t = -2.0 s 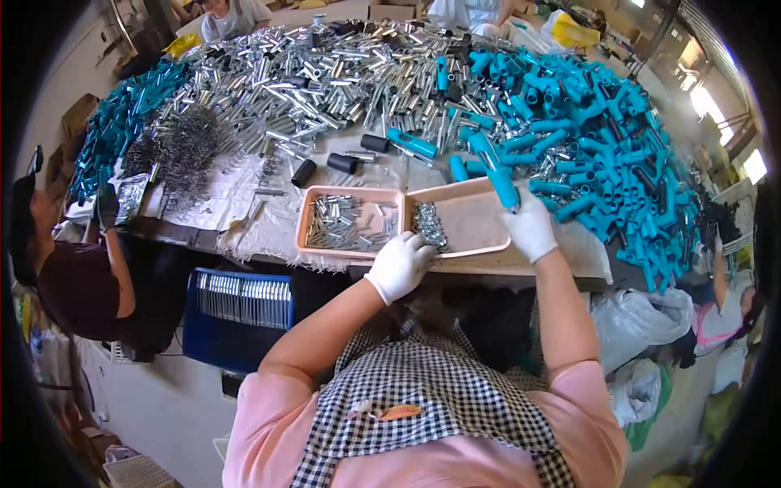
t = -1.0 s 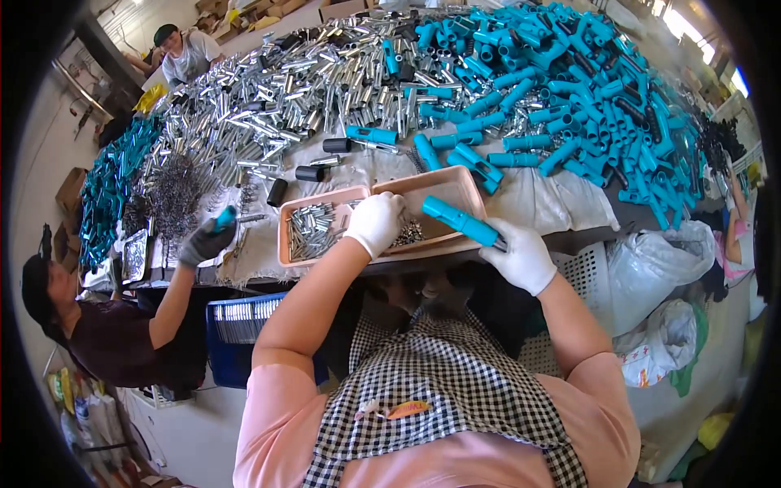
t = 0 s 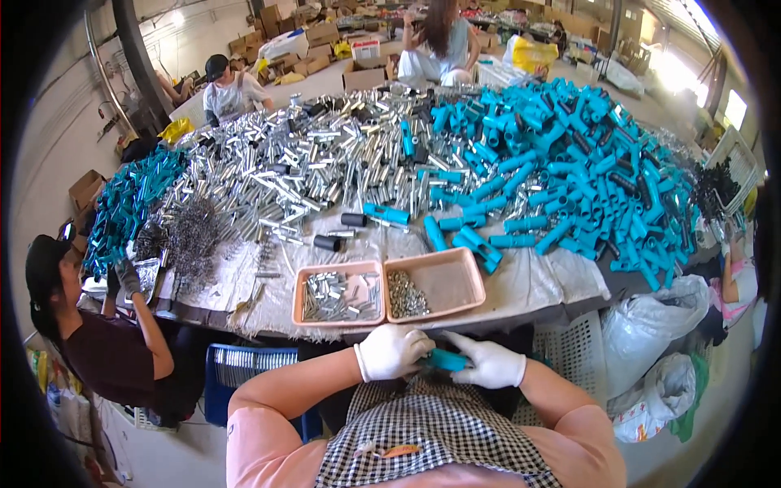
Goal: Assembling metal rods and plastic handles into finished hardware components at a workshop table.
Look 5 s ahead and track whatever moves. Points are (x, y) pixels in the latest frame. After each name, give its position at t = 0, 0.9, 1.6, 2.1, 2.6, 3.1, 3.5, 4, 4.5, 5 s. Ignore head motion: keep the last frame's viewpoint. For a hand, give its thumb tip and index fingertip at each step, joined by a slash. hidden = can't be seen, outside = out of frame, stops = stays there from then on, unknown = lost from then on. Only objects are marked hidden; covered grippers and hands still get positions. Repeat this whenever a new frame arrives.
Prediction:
teal slotted tube with metal core: (447, 360) (450, 317) (447, 355) (440, 367) (428, 361) (433, 303) (427, 314) (438, 327) (421, 354) (370, 355)
black plastic sleeve: (327, 243) (327, 243) (327, 243) (327, 243) (327, 243) (328, 243) (338, 229) (380, 272) (397, 321) (357, 329)
left hand: (419, 364)/(430, 345) (412, 295)/(409, 290) (428, 353)/(426, 345) (419, 372)/(427, 339) (411, 377)/(407, 356) (325, 250)/(326, 228) (335, 240)/(342, 215) (370, 286)/(378, 255) (383, 313)/(391, 294) (344, 302)/(357, 303)
right hand: (456, 378)/(446, 333) (467, 343)/(454, 318) (457, 365)/(436, 341) (445, 382)/(430, 348) (440, 383)/(430, 343) (450, 316)/(435, 303) (452, 323)/(428, 315) (466, 341)/(433, 328) (438, 355)/(412, 347) (385, 351)/(377, 333)

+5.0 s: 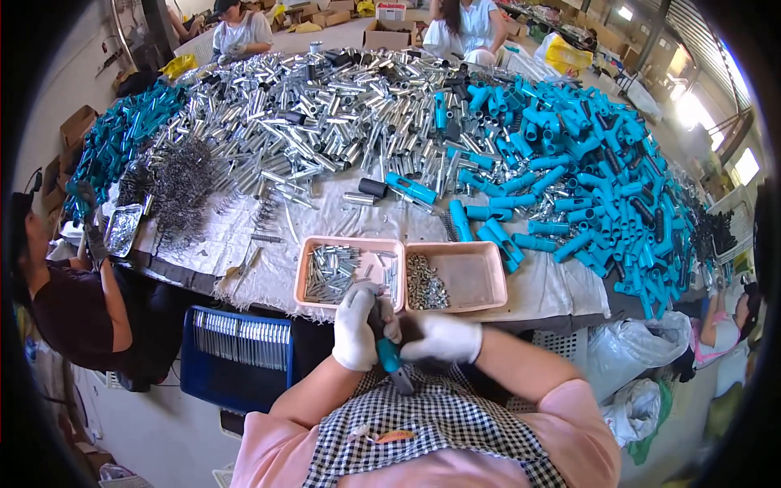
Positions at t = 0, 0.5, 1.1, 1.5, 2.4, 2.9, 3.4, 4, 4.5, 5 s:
teal slotted tube with metal core: (387, 353) (400, 367) (421, 372) (375, 314) (420, 284) (412, 230) (396, 228) (405, 228) (416, 264) (392, 321)
black plastic sleeve: (376, 322) (400, 333) (437, 352) (394, 309) (440, 267) (421, 233) (406, 227) (414, 227) (435, 238) (413, 318)
teal pistol-grip handle: hidden hidden hidden hidden hidden hidden hidden (543, 136) (544, 168) (533, 261)
steel coil spring: (448, 229) (447, 236) (446, 243) (445, 248) (425, 229) (414, 219) (398, 217) (407, 217) (445, 236) hidden
left hand: (364, 289)/(377, 291) (408, 344)/(417, 342) (444, 365)/(438, 366) (399, 321)/(389, 301) (439, 298)/(431, 283) (418, 265)/(408, 257) (410, 262)/(402, 252) (419, 264)/(410, 256) (435, 281)/(433, 264) (415, 333)/(405, 312)
right hand: (399, 346)/(390, 322) (451, 222)/(452, 218) (463, 211)/(470, 204) (449, 261)/(445, 251) (451, 259)/(448, 247) (580, 116)/(584, 117) (556, 118)/(569, 121) (538, 140)/(534, 135) (556, 177)/(544, 147) (528, 277)/(520, 251)

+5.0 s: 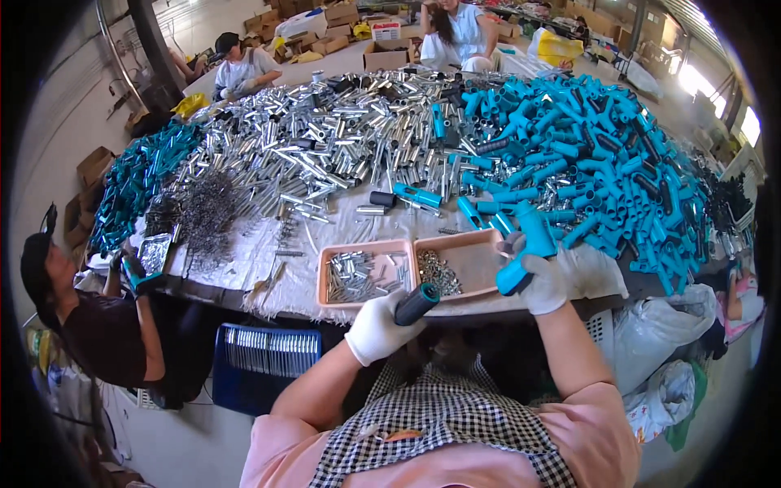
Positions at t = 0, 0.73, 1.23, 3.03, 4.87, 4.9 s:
teal slotted tube with metal core: (403, 315) (413, 351) (412, 366) (418, 354) (388, 351) (389, 351)
black plastic sleeve: (416, 304) (436, 349) (429, 363) (431, 349) hidden hidden
teal pistol-grip handle: (528, 244) (499, 345) (485, 359) (467, 349) (364, 380) (366, 379)
left hand: (425, 323)/(415, 305) (421, 362)/(419, 345) (418, 378)/(416, 365) (426, 360)/(425, 350) (401, 331)/(412, 333) (402, 332)/(415, 331)
right hand: (524, 259)/(515, 237) (487, 366)/(474, 345) (475, 366)/(459, 356) (481, 342)/(461, 316) (514, 208)/(515, 207) (517, 207)/(518, 206)

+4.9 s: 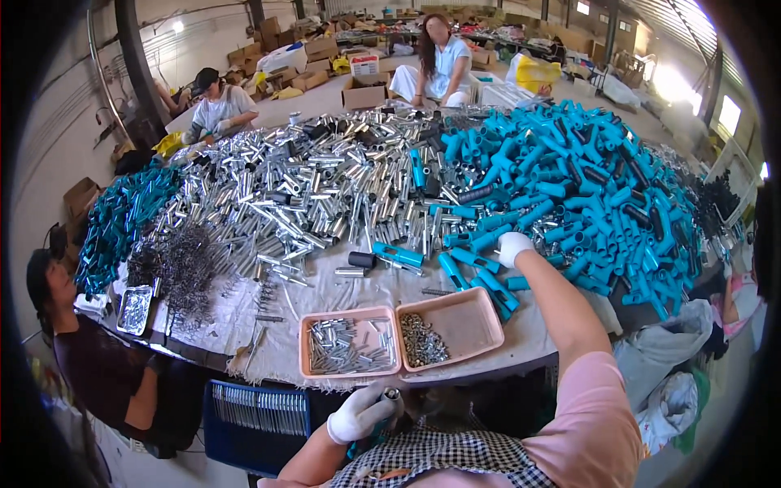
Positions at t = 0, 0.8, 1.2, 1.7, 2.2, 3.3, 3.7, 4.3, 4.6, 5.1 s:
teal slotted tube with metal core: (378, 422) hidden hidden hidden hidden hidden (415, 421) (402, 435) (407, 429) (419, 414)
black plastic sleeve: hidden hidden hidden hidden hidden hidden (383, 420) (372, 436) (384, 431) (406, 420)
teal pistol-grip handle: (356, 449) hidden hidden hidden (366, 481) (345, 428) (339, 412) (333, 429) (337, 433) (345, 442)
small metal end fitting: (503, 245) (441, 422) (443, 427) (448, 430) (441, 434) (450, 429) (455, 430) (463, 433) (445, 427) (442, 399)
left hand: (390, 404)/(402, 400) (444, 435)/(435, 419) (444, 437)/(435, 424) (449, 443)/(441, 426) (438, 449)/(432, 445) (445, 442)/(431, 434) (449, 435)/(443, 426) (447, 447)/(438, 432) (440, 441)/(427, 444) (425, 423)/(417, 414)
right hand: (503, 255)/(504, 254) (440, 431)/(438, 418) (449, 438)/(430, 417) (451, 440)/(449, 421) (462, 439)/(459, 430) (453, 434)/(454, 420) (465, 417)/(485, 428) (454, 425)/(473, 442) (450, 439)/(460, 423) (442, 417)/(437, 403)

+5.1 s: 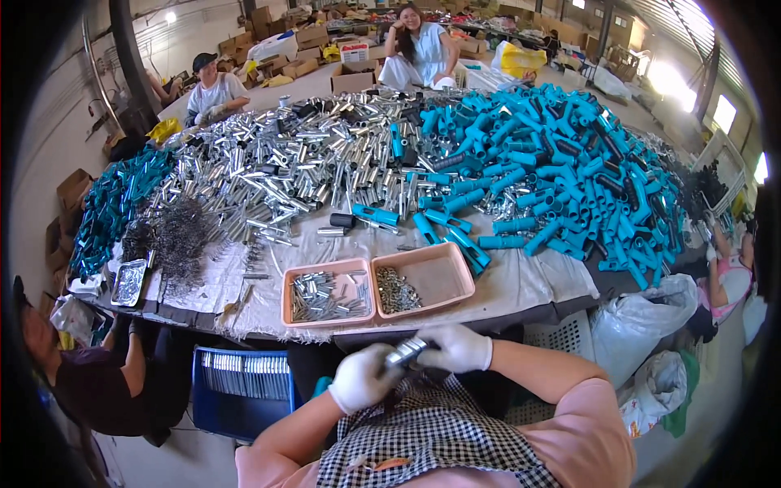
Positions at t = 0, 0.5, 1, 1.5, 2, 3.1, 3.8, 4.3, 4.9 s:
teal slotted tube with metal core: (395, 360) (388, 366) hidden hidden hidden hidden (398, 362) (528, 391) hidden
black plastic sleeve: (386, 374) (405, 366) hidden hidden hidden hidden (409, 369) (545, 408) hidden
teal pistol-grip handle: (322, 387) (435, 371) (432, 371) (430, 371) (428, 371) hidden (424, 378) (557, 430) hidden
small metal end fitting: (417, 345) hidden hidden hidden hidden hidden hidden (495, 356) hidden
left hand: (400, 369)/(393, 360) (401, 368)/(396, 360) (445, 340)/(450, 334) (448, 354)/(454, 348) (457, 339)/(464, 332) (400, 363)/(392, 354) (401, 375)/(405, 377) (482, 372)/(486, 352) (422, 309)/(413, 295)
right hand: (417, 363)/(413, 350) (428, 378)/(430, 382) (422, 373)/(420, 371) (419, 373)/(416, 374) (419, 376)/(425, 382) (382, 369)/(368, 374) (436, 385)/(419, 371) (560, 422)/(545, 409) (544, 363)/(539, 362)

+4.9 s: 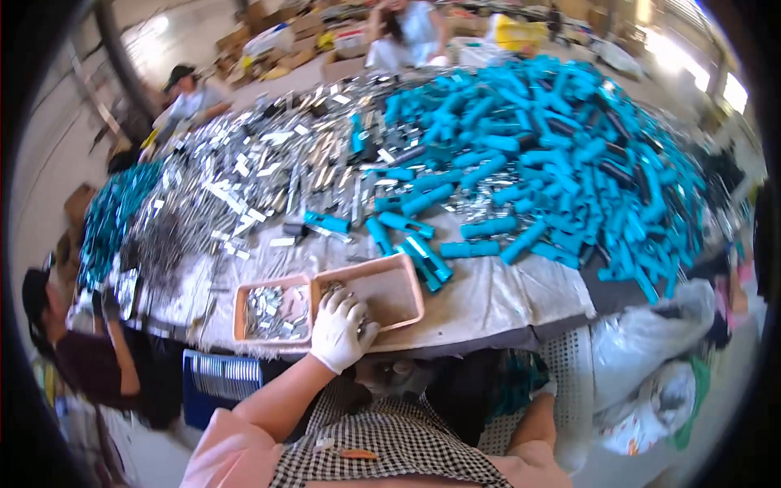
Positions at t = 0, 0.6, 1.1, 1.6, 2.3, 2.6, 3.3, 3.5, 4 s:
shiny steel tube: (284, 242) (284, 242) (284, 245) (281, 326) (355, 372) (392, 320) (370, 345) (382, 347) (356, 384)
stepped steel rod: (331, 235) (331, 235) (345, 230) (361, 355) (373, 310) (377, 296) (343, 322) (355, 334) (327, 383)
dark coil springs: hidden hidden hidden hidden hidden hidden (256, 242) (274, 256) (274, 259)
left hand: (373, 326)/(362, 310) (337, 275)/(335, 261) (286, 251)/(284, 241) (272, 317)/(285, 315) (265, 274)/(253, 263) (236, 246)/(233, 243) (253, 233)/(259, 232) (259, 242)/(263, 238) (325, 392)/(329, 368)
right hand: (547, 370)/(542, 368) (508, 333)/(507, 329) (357, 232)/(362, 231) (374, 311)/(370, 313) (359, 365)/(351, 356) (398, 300)/(392, 318) (382, 359)/(376, 343) (393, 363)/(392, 343) (369, 389)/(363, 376)

